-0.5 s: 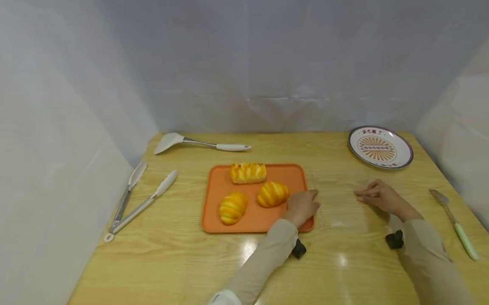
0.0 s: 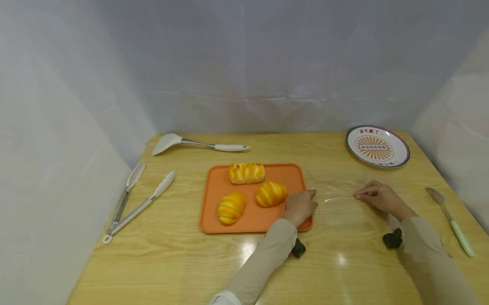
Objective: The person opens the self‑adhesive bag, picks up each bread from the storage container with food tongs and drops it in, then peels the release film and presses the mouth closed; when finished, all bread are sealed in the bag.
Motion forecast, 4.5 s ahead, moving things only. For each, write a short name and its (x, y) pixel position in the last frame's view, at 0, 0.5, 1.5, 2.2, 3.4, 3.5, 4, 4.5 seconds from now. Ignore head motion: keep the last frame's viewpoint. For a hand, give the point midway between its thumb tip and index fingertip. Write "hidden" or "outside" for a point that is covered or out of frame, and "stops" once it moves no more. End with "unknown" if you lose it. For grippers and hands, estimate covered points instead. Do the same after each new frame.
left hand: (309, 195) (308, 194) (308, 194) (308, 195) (298, 196) (284, 199) (150, 201) (132, 200)
right hand: (346, 194) (350, 192) (353, 191) (352, 193) (365, 186) stops

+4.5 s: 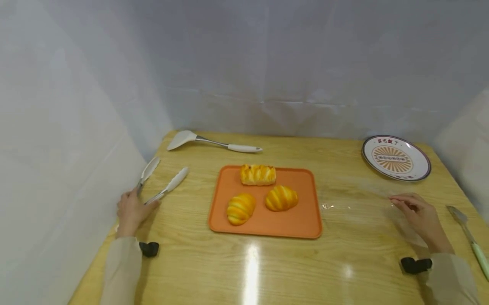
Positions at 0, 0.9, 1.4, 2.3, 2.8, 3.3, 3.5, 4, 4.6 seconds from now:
white-tipped metal tongs: (150, 191) (153, 189) (174, 192) (205, 226) (207, 229) (207, 228) (209, 220) (262, 206) (303, 201)
striped yellow croissant: (241, 208) (241, 208) (241, 208) (241, 208) (241, 208) (242, 207) (245, 200) (300, 192) (339, 198)
left hand: (146, 193) (148, 199) (165, 196) (192, 232) (194, 233) (194, 231) (197, 226) (243, 210) (282, 201)

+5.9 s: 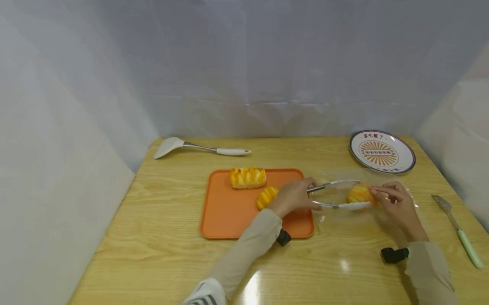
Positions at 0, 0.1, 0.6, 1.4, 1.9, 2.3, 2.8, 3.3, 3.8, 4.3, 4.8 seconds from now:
white-tipped metal tongs: (332, 195) (334, 195) (338, 197) (344, 197) (335, 197) (311, 194) (284, 195) (234, 200) (204, 199) (211, 194) (213, 195)
left hand: (312, 197) (314, 196) (317, 197) (324, 196) (312, 197) (292, 197) (267, 196) (218, 204) (192, 204) (198, 197) (200, 199)

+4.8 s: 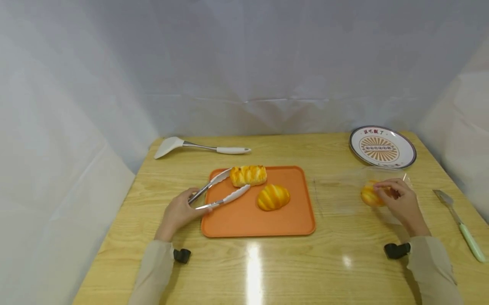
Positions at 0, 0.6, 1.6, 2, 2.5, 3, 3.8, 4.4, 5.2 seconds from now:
white-tipped metal tongs: (214, 194) (213, 194) (270, 188) (281, 187) (279, 186) (269, 184) (280, 185) (293, 186) (290, 186)
rectangular golden bread loaf: (248, 175) (248, 175) (316, 179) (325, 181) (321, 177) (312, 175) (322, 178) (332, 177) (332, 185)
left hand: (201, 198) (200, 197) (254, 191) (265, 189) (264, 188) (256, 186) (266, 188) (278, 190) (274, 188)

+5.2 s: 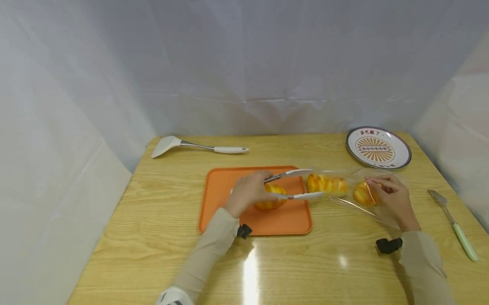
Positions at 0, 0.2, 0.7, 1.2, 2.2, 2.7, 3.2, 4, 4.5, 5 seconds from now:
white-tipped metal tongs: (287, 186) (279, 183) (286, 183) (287, 184) (290, 185) (295, 181) (295, 181) (295, 181) (294, 181) (293, 177)
rectangular golden bread loaf: (327, 185) (327, 185) (327, 185) (330, 187) (334, 188) (341, 183) (342, 184) (340, 183) (339, 183) (337, 178)
left hand: (272, 187) (266, 184) (269, 182) (270, 183) (273, 185) (275, 183) (275, 181) (276, 183) (276, 182) (274, 178)

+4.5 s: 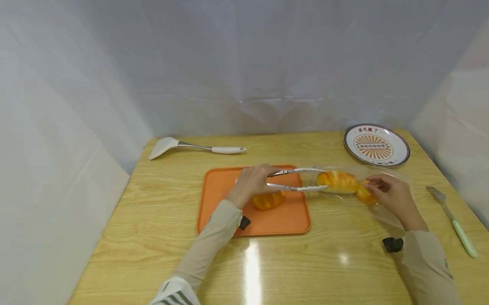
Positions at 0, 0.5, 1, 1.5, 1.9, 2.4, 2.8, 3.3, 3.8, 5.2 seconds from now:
white-tipped metal tongs: (293, 180) (291, 176) (299, 181) (299, 181) (294, 180) (293, 177) (289, 173) (290, 181) (285, 187) (237, 211)
left hand: (274, 181) (273, 177) (279, 182) (279, 182) (275, 182) (274, 178) (272, 175) (272, 182) (268, 189) (219, 215)

